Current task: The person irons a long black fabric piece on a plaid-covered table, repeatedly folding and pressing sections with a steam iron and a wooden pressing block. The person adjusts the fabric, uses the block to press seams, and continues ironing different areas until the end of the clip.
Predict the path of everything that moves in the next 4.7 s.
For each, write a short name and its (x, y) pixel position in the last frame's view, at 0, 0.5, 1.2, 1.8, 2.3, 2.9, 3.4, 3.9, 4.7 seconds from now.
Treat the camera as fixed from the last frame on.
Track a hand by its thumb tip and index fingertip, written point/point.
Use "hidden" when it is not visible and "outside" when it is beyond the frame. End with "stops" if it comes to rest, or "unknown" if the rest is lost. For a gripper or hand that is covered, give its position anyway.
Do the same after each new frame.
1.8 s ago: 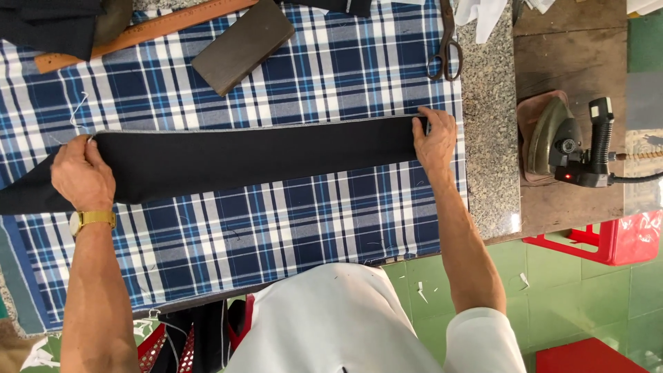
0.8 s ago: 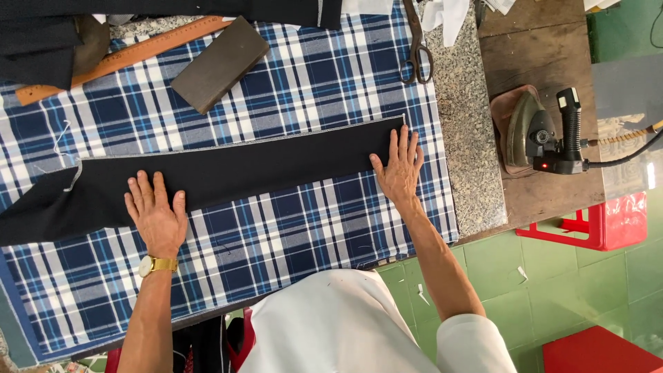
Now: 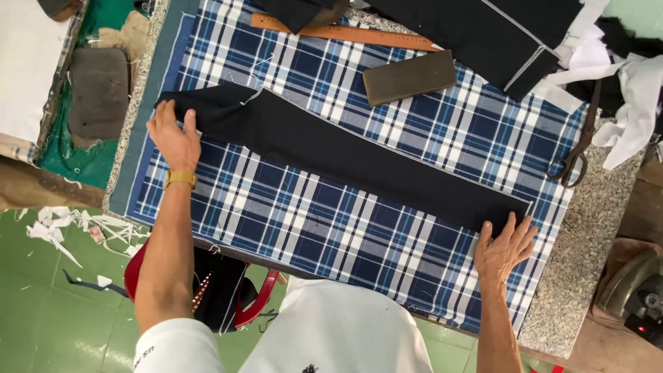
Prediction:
left hand: (191, 109)/(172, 99) (212, 105)/(192, 96) (192, 100)/(188, 102) (201, 105)/(192, 93) (332, 168)/(325, 141) (341, 173)/(330, 138) (337, 177)/(328, 143) (334, 178)/(328, 143) (318, 172)/(309, 140)
right hand: (486, 223)/(513, 213) (490, 226)/(512, 216) (488, 226)/(510, 218) (485, 226)/(508, 216) (441, 211)/(462, 195) (404, 205)/(426, 184) (474, 223)/(502, 213) (474, 226)/(502, 217) (459, 220)/(483, 206)

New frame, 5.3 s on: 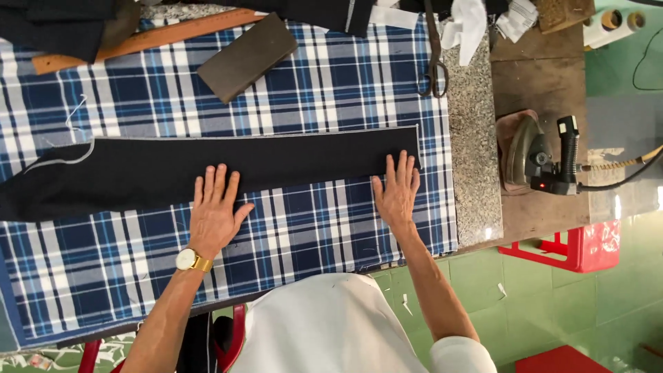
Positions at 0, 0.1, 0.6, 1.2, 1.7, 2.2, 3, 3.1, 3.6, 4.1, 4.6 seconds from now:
steam iron: (541, 155) (541, 155) (541, 155) (541, 155) (541, 155) (538, 152) (540, 180) (523, 186) (355, 187) (292, 185) (381, 173)
left hand: (254, 205)/(238, 173) (257, 205)/(242, 173) (258, 203)/(243, 171) (283, 196)/(270, 163) (304, 183)/(290, 151) (290, 214)/(268, 192) (231, 294)/(207, 286) (229, 289)/(207, 280) (216, 306)/(199, 300) (210, 301)/(194, 296) (254, 152)/(224, 136)
right hand: (373, 177)/(389, 156) (381, 175)/(398, 156) (385, 178)/(400, 159) (343, 176)/(358, 152) (402, 157)/(422, 138) (545, 156)/(581, 135) (543, 160)/(554, 170) (523, 171)/(532, 159) (321, 211)/(334, 192) (262, 213)/(270, 192) (359, 191)/(371, 179)

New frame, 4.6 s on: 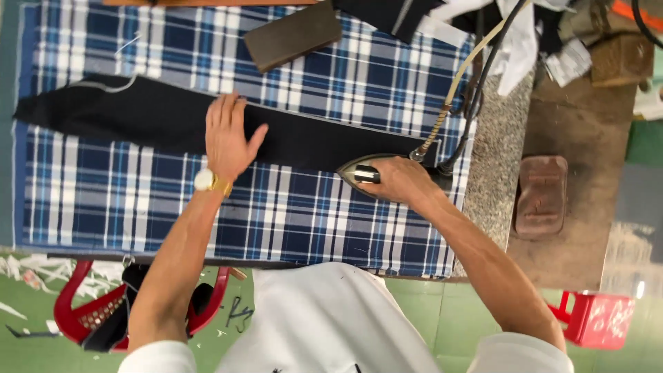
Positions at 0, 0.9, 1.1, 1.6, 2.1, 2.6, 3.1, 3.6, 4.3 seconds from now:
steam iron: (387, 177) (442, 189) (443, 193) (460, 201) (538, 226) (552, 214) stops
dark wooden pressing block: (293, 36) (337, 168) (337, 168) (345, 169) (408, 179) (406, 183) (402, 179) (324, 171) (418, 177)
left hand: (269, 123)/(245, 99) (318, 185)/(328, 148) (316, 186)/(324, 148) (325, 187)/(331, 149) (387, 194)/(400, 158) (335, 210)/(328, 193) (239, 216)/(227, 208) (240, 199)/(233, 196) (238, 194)/(230, 195)
right hand: (360, 187)/(375, 180) (420, 191)/(432, 193) (417, 196)/(432, 192) (432, 196)/(441, 194) (519, 208)/(532, 217) (562, 187)/(571, 206) (403, 202)/(408, 168) (323, 190)/(316, 167) (417, 195)/(418, 172)

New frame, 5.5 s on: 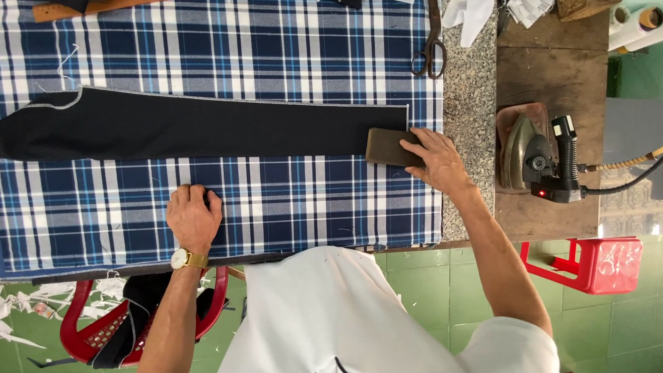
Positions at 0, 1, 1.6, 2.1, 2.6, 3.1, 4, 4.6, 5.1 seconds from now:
dark wooden pressing block: (404, 148) (289, 149) (407, 150) (330, 150) (312, 149) (314, 149) (315, 148) stops
left hand: (210, 192)/(203, 195) (209, 192)/(201, 194) (210, 194)/(202, 195) (204, 192)/(198, 195) (140, 167)/(111, 144) (149, 172)/(122, 151) (105, 191)/(78, 173) (96, 173)/(68, 150) (88, 178)/(76, 157)
right hand: (408, 169)/(399, 143) (296, 169)/(276, 145) (407, 169)/(409, 144) (329, 172)/(323, 146) (309, 173)/(301, 146) stops

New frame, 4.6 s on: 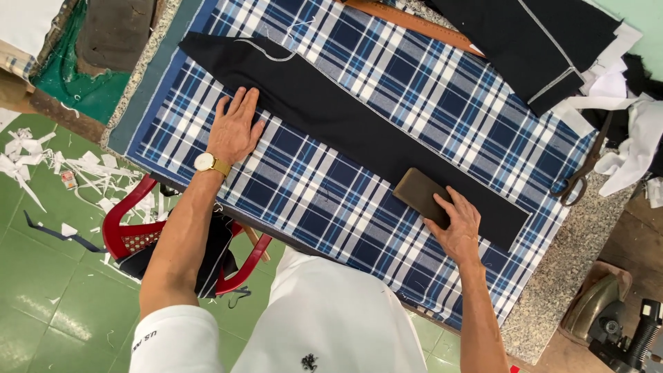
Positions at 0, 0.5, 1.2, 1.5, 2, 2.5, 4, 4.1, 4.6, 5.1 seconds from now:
steam iron: (613, 323) (613, 323) (613, 323) (613, 323) (613, 323) (613, 323) (609, 324) (611, 326) (588, 362) (460, 260)
dark wooden pressing block: (429, 199) (430, 199) (429, 199) (429, 198) (430, 198) (429, 197) (523, 257) stops
left hand: (265, 120)/(257, 90) (256, 120)/(256, 98) (253, 109)/(252, 91) (263, 119)/(269, 95) (268, 126)/(270, 98) (304, 155)/(306, 130) (300, 240)/(291, 226) (298, 237)/(292, 225) (254, 204)/(245, 185) (258, 142)/(255, 111)
right hand: (426, 222)/(435, 196) (425, 221)/(435, 195) (426, 220)/(436, 196) (426, 220)/(436, 195) (426, 219)/(435, 194) (425, 216)/(434, 193) (627, 313)/(645, 314) (632, 311)/(642, 311) (604, 355)/(618, 357) (455, 243)/(473, 238)

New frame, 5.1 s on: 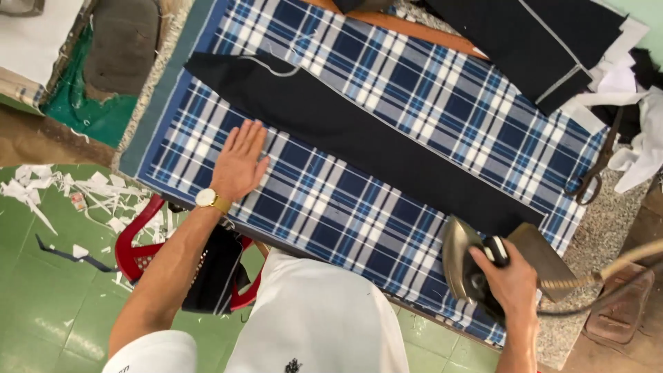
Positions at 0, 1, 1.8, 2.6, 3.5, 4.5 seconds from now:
steam iron: (479, 267) (364, 166) (321, 138) (313, 133) (328, 144) (394, 176)
left hand: (269, 158)/(265, 128) (266, 141)/(266, 116) (257, 131)/(263, 114) (254, 129)/(258, 114) (330, 197)/(323, 193) (486, 278)/(490, 258)
right hand: (473, 251)/(490, 244) (338, 165)/(350, 147) (294, 142)/(297, 123) (285, 133)/(287, 119) (292, 141)/(304, 127) (363, 176)/(366, 162)

